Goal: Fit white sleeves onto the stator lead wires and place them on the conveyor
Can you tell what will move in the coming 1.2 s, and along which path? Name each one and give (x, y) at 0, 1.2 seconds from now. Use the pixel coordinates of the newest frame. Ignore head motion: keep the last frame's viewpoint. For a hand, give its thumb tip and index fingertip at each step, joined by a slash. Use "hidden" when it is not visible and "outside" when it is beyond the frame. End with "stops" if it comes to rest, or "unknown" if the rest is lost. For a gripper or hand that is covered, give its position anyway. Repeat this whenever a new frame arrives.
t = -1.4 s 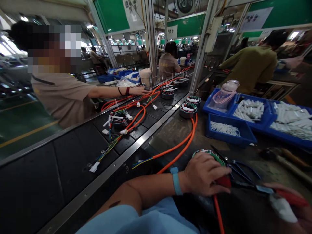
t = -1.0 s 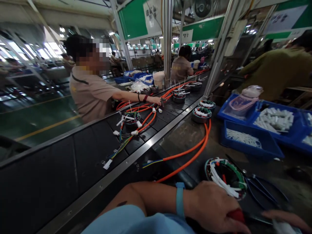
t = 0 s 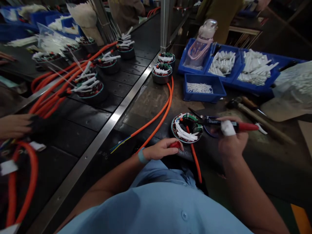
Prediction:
left hand: (181, 152)/(183, 153) (204, 154)/(202, 133)

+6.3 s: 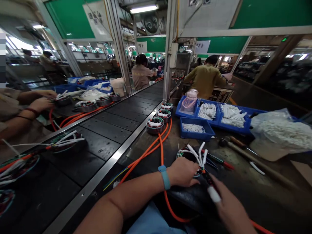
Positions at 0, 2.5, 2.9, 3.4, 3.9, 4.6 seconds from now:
white cable tie: hidden (214, 187) (213, 193) (210, 187) (201, 171) hidden
left hand: (202, 184)/(196, 170) (205, 184)/(203, 167) (190, 173)/(190, 157) (199, 179)/(192, 168) (201, 166)/(201, 166) (208, 176)/(208, 174)
right hand: (217, 188)/(213, 176) outside/(244, 233) outside (230, 216)/(229, 215) (205, 178)/(210, 174) (205, 177)/(211, 176)

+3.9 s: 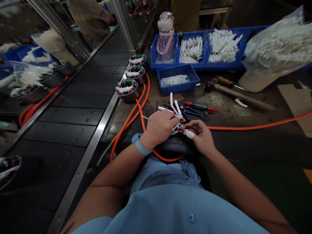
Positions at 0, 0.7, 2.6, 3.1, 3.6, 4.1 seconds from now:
white cable tie: (179, 127) hidden (175, 103) (181, 107) (182, 104) (180, 103)
left hand: (178, 123)/(179, 122) (185, 131)/(186, 127) (185, 135)/(172, 125) (175, 134)/(176, 115) (162, 134)/(166, 125) (167, 135)/(168, 124)
right hand: (183, 133)/(188, 127) (183, 132)/(190, 128) (245, 102)/(245, 101) (209, 109)/(206, 107) (185, 138)/(180, 134) (180, 150)/(171, 141)

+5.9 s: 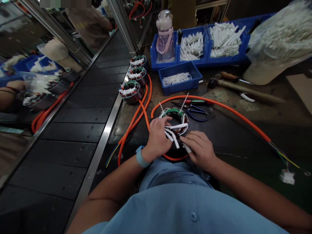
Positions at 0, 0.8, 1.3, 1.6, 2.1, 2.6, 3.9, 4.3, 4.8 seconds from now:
left hand: (170, 135)/(172, 120) (174, 135)/(176, 124) (177, 129)/(177, 121) (180, 141)/(174, 126) (181, 138)/(174, 132) (168, 140)/(176, 124) (177, 134)/(176, 130) (178, 133)/(176, 129) (175, 129)/(176, 126)
right hand: (187, 145)/(179, 139) (182, 125)/(177, 126) (185, 127)/(181, 130) (184, 130)/(181, 130) (182, 126)/(182, 129) (189, 137)/(184, 133) (181, 128)/(178, 128) (221, 69)/(218, 65) (223, 41)/(223, 31)

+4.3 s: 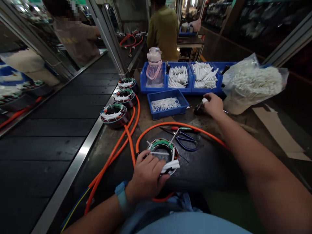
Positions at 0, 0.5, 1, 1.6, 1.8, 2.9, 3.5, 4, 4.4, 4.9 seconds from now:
stator with orange cable: (162, 156) (161, 153) (162, 154) (164, 155) (164, 158) (163, 160) (162, 162) (162, 158) (164, 156) (167, 161)
white cable tie: (174, 136) (174, 137) (175, 136) (176, 135) (176, 135) (176, 137) (175, 137) (177, 135) (183, 138) (183, 143)
white insulating sleeve: hidden hidden (202, 74) (197, 146) (191, 168) (168, 174) (170, 171) (170, 169) (168, 171) (170, 173)
left hand: (170, 173)/(167, 165) (166, 168)/(167, 162) unknown
right hand: (206, 100)/(203, 96) (205, 77)/(204, 70) (206, 77)/(203, 73) (206, 140)/(207, 137) (202, 174)/(198, 169) (177, 176)/(169, 173) (178, 177)/(170, 165) (181, 167)/(173, 166) (181, 166)/(175, 170) (194, 165)/(187, 157)

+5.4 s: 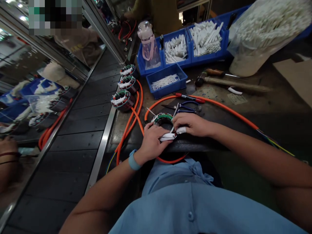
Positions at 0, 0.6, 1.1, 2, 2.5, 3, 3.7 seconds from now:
left hand: (172, 140)/(172, 136) (172, 140)/(170, 135) (173, 141)/(170, 135) (169, 140)/(171, 135) (171, 137)/(167, 137) (171, 138)/(170, 132) (170, 136)/(172, 128)
right hand: (177, 130)/(175, 131) (172, 131)/(173, 134) (185, 130)/(174, 130) (177, 128)/(176, 131) (176, 137)/(173, 136) (176, 137)/(174, 135) (261, 41)/(263, 34)

